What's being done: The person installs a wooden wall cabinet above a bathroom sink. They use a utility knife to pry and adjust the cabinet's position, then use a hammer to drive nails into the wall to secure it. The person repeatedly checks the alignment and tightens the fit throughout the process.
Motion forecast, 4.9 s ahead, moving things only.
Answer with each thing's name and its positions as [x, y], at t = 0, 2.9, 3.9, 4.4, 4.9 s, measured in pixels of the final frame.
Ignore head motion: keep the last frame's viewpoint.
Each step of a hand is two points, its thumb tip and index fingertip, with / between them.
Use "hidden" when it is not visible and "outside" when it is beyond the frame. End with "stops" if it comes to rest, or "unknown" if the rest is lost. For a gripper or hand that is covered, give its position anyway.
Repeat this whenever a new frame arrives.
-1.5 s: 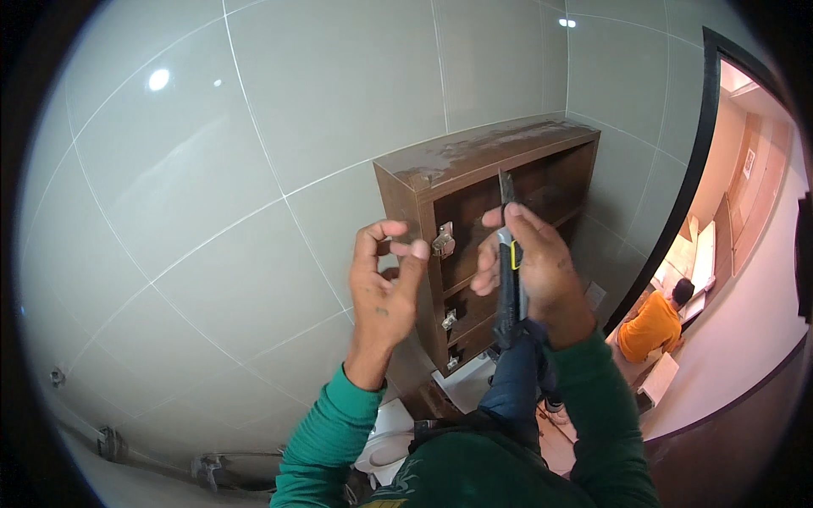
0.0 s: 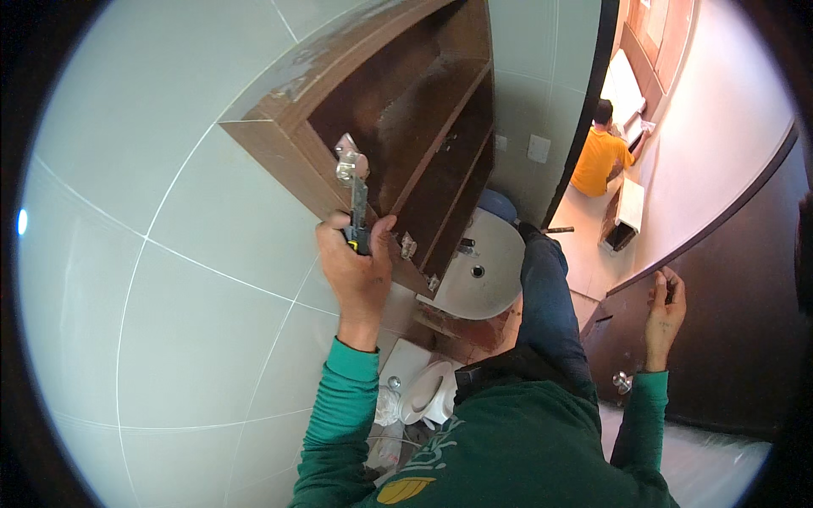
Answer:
black and yellow utility knife: [360, 231] [268, 307] hidden hidden [223, 281]
claw hammer with yellow and black handle: [546, 230] [546, 230] [531, 232] [533, 228] [620, 111]
thin edge banding strip: hidden [549, 232] [520, 296] stops
left hand: [391, 218]/[346, 218] [243, 277]/[206, 253] unknown
right hand: [661, 275]/[661, 270] [558, 243]/[560, 240] [526, 234]/[525, 227] [540, 236]/[538, 226] [611, 108]/[621, 96]

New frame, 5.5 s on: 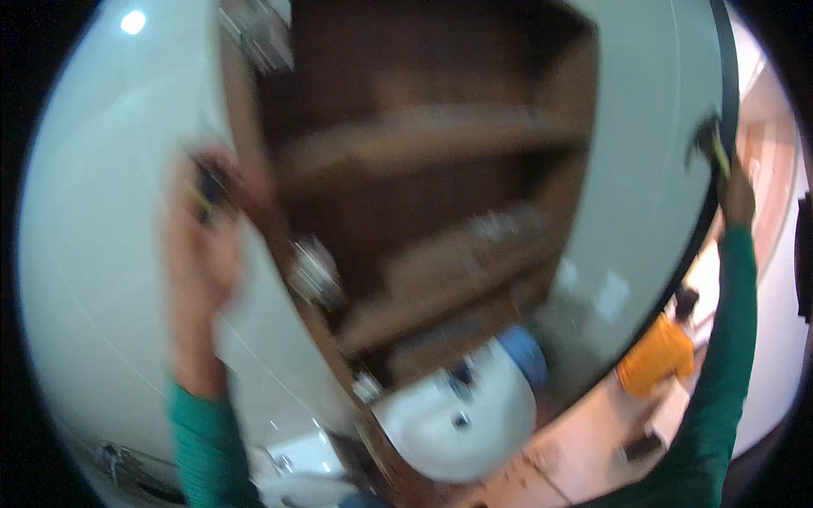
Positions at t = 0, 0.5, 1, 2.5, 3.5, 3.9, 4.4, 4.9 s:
black and yellow utility knife: [208, 185] [194, 165] [134, 65] [142, 52] [139, 48] [139, 43] [137, 40] [131, 35]
claw hammer with yellow and black handle: [720, 156] [699, 207] [695, 200] [580, 336] [573, 337] [519, 309] [339, 293] [269, 247]
left hand: [208, 222]/[203, 189] [174, 201]/[186, 155] [116, 107]/[148, 35] [121, 92]/[153, 26] [116, 83]/[148, 25] [111, 75]/[146, 26] [112, 68]/[143, 28] [114, 53]/[142, 23]
right hand: [711, 163]/[716, 139] [701, 214]/[714, 177] [697, 201]/[712, 176] [568, 320]/[541, 335] [556, 324]/[533, 329] [536, 308]/[477, 304] [271, 319]/[276, 262] [206, 258]/[213, 207]

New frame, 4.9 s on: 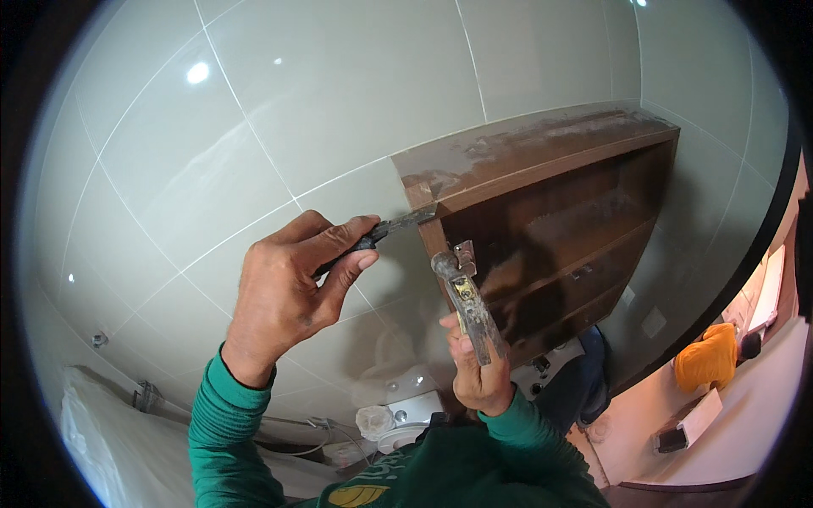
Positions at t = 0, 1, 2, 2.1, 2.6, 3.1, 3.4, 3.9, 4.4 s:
black and yellow utility knife: [370, 237] [367, 234] [375, 236] [375, 236] [375, 237] [401, 222] [427, 222] [329, 205] [437, 353]
claw hammer with yellow and black handle: [467, 317] [456, 298] [471, 283] [478, 303] [467, 290] [603, 358] [622, 388] [630, 391] [657, 325]
left hand: [368, 258]/[369, 221] [369, 252]/[364, 217] [370, 256]/[369, 222] [370, 257]/[369, 222] [370, 254]/[369, 221] [406, 235]/[401, 201] [403, 230]/[426, 193] [345, 213]/[341, 205] [440, 353]/[442, 340]
right hand: [455, 343]/[452, 316] [445, 317]/[438, 302] [448, 320]/[447, 297] [447, 321]/[443, 304] [446, 320]/[438, 308] [600, 381]/[580, 363] [614, 398]/[603, 387] [617, 402]/[608, 392] [654, 340]/[660, 319]

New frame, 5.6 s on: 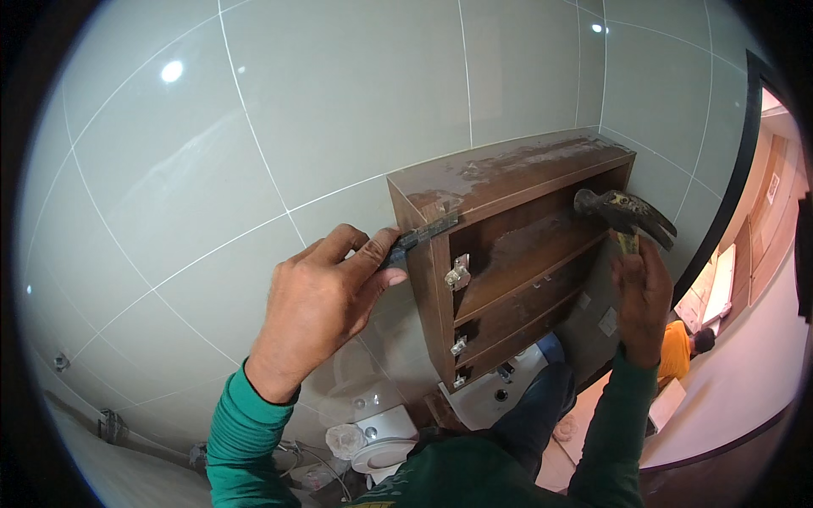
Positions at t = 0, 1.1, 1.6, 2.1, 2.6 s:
claw hammer with yellow and black handle: [628, 241] [626, 264] [624, 271] [553, 295] [495, 277]
right hand: [630, 253]/[622, 229] [629, 275]/[620, 258] [625, 281]/[620, 261] [549, 310]/[540, 280] [489, 311]/[489, 286]

